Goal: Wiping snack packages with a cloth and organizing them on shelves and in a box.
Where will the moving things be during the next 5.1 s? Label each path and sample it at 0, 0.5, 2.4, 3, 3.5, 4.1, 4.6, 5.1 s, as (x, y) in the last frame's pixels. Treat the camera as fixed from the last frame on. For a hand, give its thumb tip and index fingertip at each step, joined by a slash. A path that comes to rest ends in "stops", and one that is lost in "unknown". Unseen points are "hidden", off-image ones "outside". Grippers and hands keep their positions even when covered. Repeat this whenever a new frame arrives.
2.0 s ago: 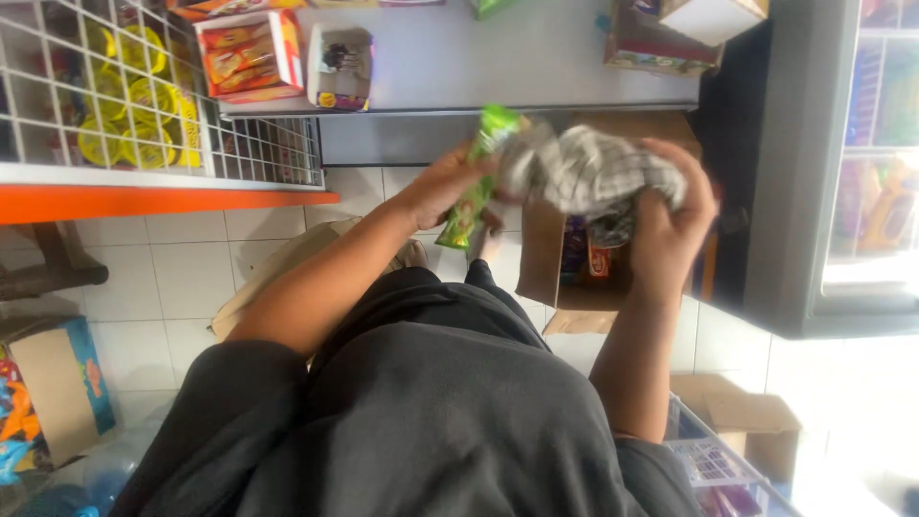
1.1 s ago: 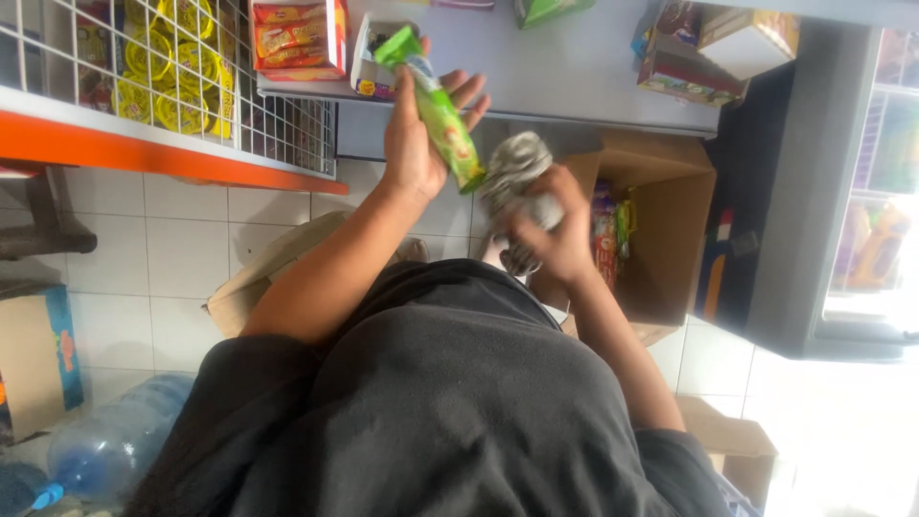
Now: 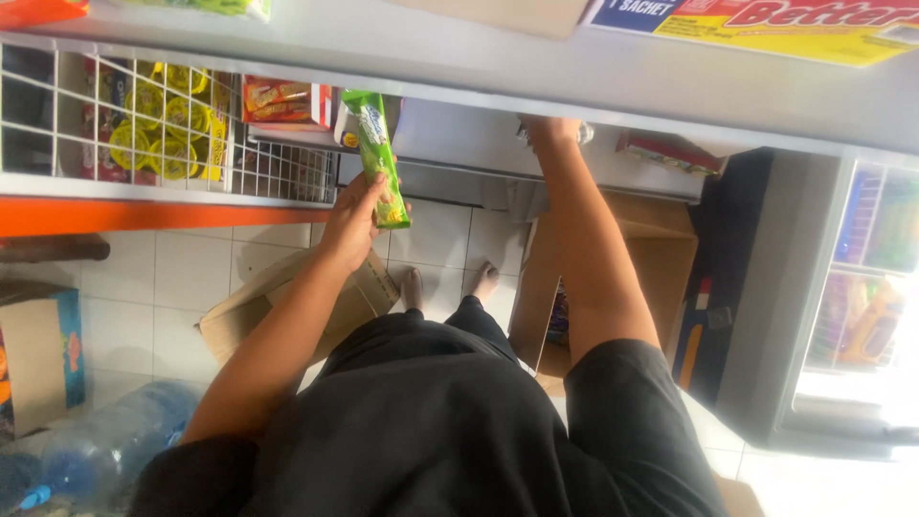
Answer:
checkered cloth: (553, 134) (503, 206) (616, 368) (581, 333) (582, 354) (476, 301) (467, 326) (496, 321)
green snack packet: (376, 158) (401, 164) hidden hidden hidden hidden hidden hidden
green snack packet: hidden hidden (631, 303) (622, 291) (608, 300) (449, 260) (418, 297) (447, 282)
green snack display box: hidden (527, 130) (532, 158) stops
left hand: (380, 176)/(396, 165) (412, 187)/(414, 172) unknown
right hand: (531, 69)/(528, 73) (503, 165)/(514, 145) (636, 345)/(651, 348) (609, 307)/(618, 314) (601, 337)/(619, 324) (460, 342)/(473, 314) (451, 341)/(478, 287) (474, 343)/(503, 303)

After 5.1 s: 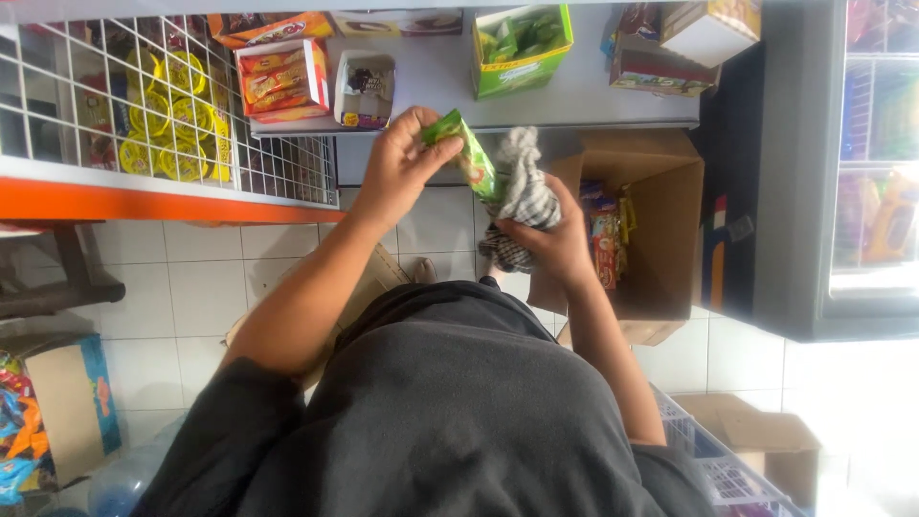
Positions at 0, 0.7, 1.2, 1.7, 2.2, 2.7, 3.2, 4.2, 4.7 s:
checkered cloth: (520, 198) (675, 234) (702, 215) (613, 272) (597, 281) (617, 291) (563, 200) (484, 263) (576, 238)
red snack packet: (606, 247) (606, 247) (606, 247) (606, 247) (596, 225) (610, 205) (477, 170) (428, 161) (484, 177)
left hand: (449, 135)/(447, 130) (482, 15)/(463, 36) (450, 20)/(436, 27) (470, 45)/(452, 42) (476, 101)/(479, 84) (548, 179)/(543, 127) (461, 141)/(485, 117) (378, 111)/(400, 100) (464, 189)/(391, 105)
right hand: (504, 223)/(523, 180) (655, 243)/(688, 225) (691, 214)/(711, 209) (633, 229)/(647, 229) (604, 253)/(619, 252) (619, 257)/(614, 255) (566, 194)/(576, 165) (468, 252)/(467, 215) (545, 231)/(548, 198)

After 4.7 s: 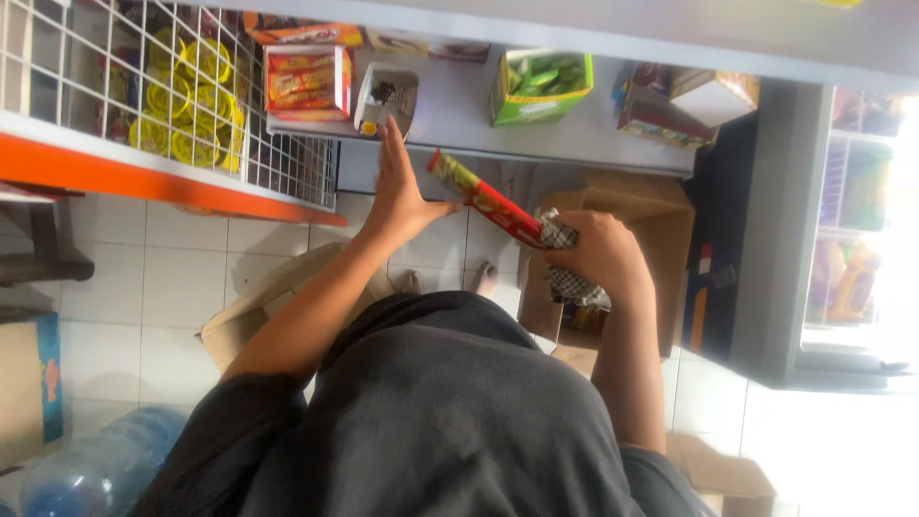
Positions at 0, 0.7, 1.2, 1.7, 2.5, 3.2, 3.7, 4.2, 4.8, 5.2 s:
checkered cloth: (570, 266) (549, 228) (575, 208) (596, 258) (601, 261) (569, 222) (486, 158) (478, 141) (507, 171) (580, 243)
green snack display box: (541, 85) (541, 85) (541, 85) (541, 85) (541, 85) (541, 85) (501, 102) stops
red snack packet: (485, 198) (517, 155) (431, 104) hidden hidden hidden hidden hidden hidden hidden
left hand: (466, 208)/(406, 120) (495, 165)/(506, 145) (437, 120)/(434, 101) (396, 51)/(390, 48) (423, 40)/(415, 46) (437, 38)/(430, 30) (429, 52)/(427, 54) (470, 58)/(465, 48) (476, 39)/(470, 32) (477, 70)/(456, 69)
right hand: (541, 256)/(546, 225) (556, 184)/(561, 155) (585, 183)/(587, 164) (602, 225)/(610, 211) (603, 227)/(610, 215) (567, 192)/(573, 157) (478, 122)/(492, 96) (471, 130)/(484, 84) (508, 163)/(529, 111) (589, 224)/(613, 197)

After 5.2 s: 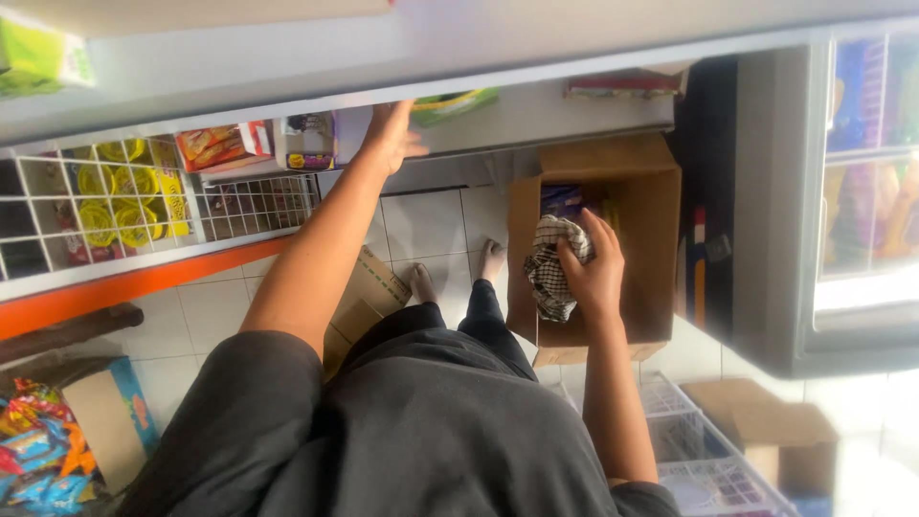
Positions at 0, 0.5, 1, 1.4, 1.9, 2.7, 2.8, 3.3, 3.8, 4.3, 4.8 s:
checkered cloth: (554, 264) (628, 259) (707, 235) (581, 266) (592, 260) (456, 233) (455, 255) (438, 253) (373, 243) (532, 298) (572, 305)
gold and white wafer stick: hidden hidden hidden hidden (629, 203) (431, 199) (407, 207) (390, 194) (353, 165) (396, 162) (435, 117)
left hand: (418, 87)/(402, 85) (426, 33)/(437, 40) (448, 52)/(442, 51) (459, 226)/(461, 219) (473, 219)/(476, 213) (440, 202)/(469, 198) (416, 201)/(450, 194) (384, 221)/(402, 178) (355, 206)/(383, 159) (397, 149)/(402, 143) (404, 118)/(396, 88)
right hand: (561, 243)/(584, 209) (645, 239)/(662, 221) (726, 219)/(729, 201) (598, 225)/(612, 220) (600, 229)/(614, 225) (461, 262)/(464, 215) (463, 268)/(465, 224) (430, 256)/(443, 222) (385, 267)/(364, 232) (526, 281)/(534, 268) (582, 274)/(596, 271)

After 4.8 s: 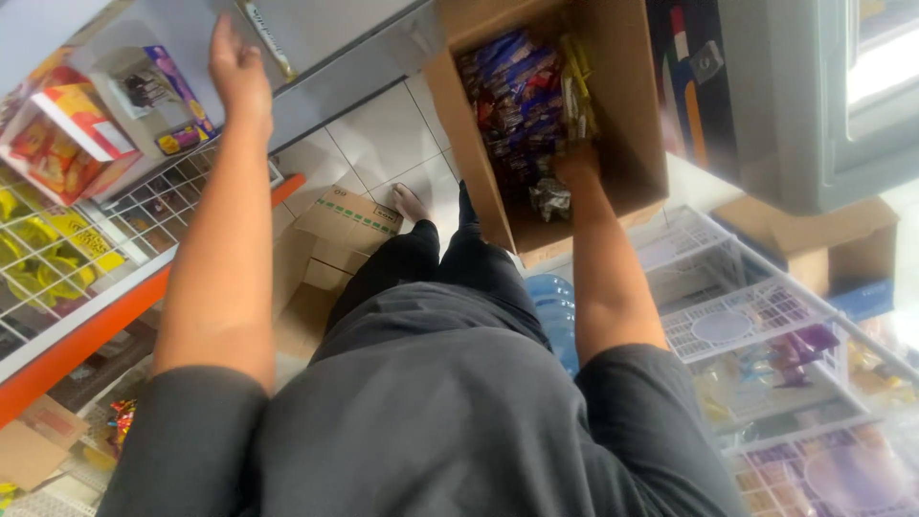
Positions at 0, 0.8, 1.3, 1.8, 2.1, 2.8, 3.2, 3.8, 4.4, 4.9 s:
checkered cloth: (550, 195) (514, 204) (327, 232) (327, 266) (270, 272) (496, 203) (587, 176) (561, 165) (562, 187) (396, 144)
gold and white wafer stick: hidden (467, 112) (241, 247) (136, 348) (84, 338) (263, 103) (260, 38) stops
gold and white wafer stick: hidden hidden hidden hidden hidden hidden hidden hidden (502, 151) (403, 67)
left hand: (255, 50)/(224, 12) (398, 149)/(396, 116) (257, 198)/(296, 152) (144, 260)/(189, 223) (93, 252)/(139, 212) (277, 83)/(268, 70) (246, 46)/(239, 46) (318, 170)/(316, 151) (495, 185)/(488, 111) (381, 144)/(428, 120)
right hand: (552, 157)/(570, 146) (488, 159)/(493, 135) (330, 219)/(294, 186) (325, 258)/(299, 235) (232, 282)/(227, 217) (487, 173)/(500, 160) (595, 144)/(614, 144) (568, 138)/(576, 121) (558, 162)/(560, 143) (428, 199)/(388, 160)

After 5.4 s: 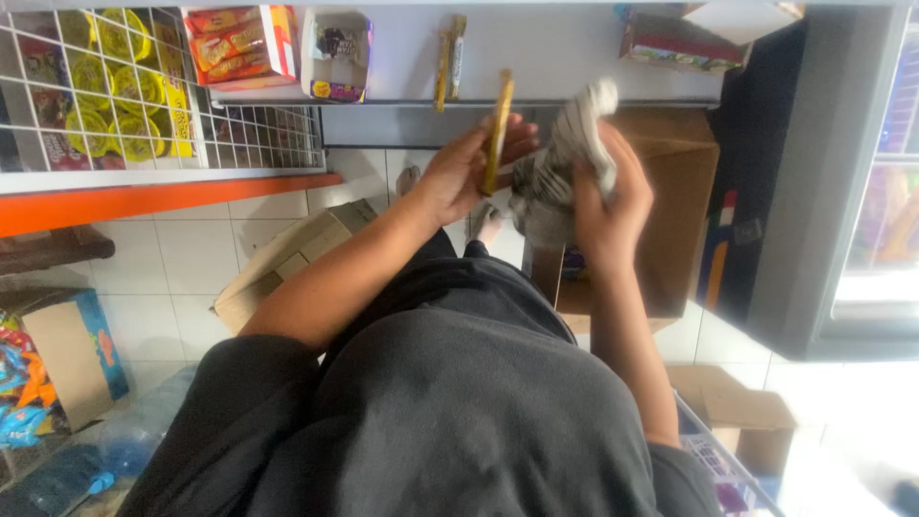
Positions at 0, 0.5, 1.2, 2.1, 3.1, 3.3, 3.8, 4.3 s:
checkered cloth: (567, 169) (482, 211) (574, 267) (556, 243) (506, 203) (497, 217) (546, 249) (553, 282)
gold and white wafer stick: (497, 132) (461, 124) (421, 47) stops
gold and white wafer stick: hidden hidden (609, 205) (564, 169) (474, 130) (496, 139) (401, 69) hidden
left hand: (488, 118)/(514, 122) (460, 101)/(477, 104) (427, 96)/(409, 79) (566, 162)/(580, 155) (446, 101)/(469, 78) (490, 129)/(502, 119) (407, 47)/(398, 35) (432, 121)/(422, 90)
right hand: (572, 164)/(580, 129) (493, 240)/(480, 203) (593, 234)/(601, 222) (564, 214)/(559, 191) (485, 172)/(497, 146) (491, 172)/(502, 151) (578, 233)/(586, 220) (585, 254)/(594, 252)

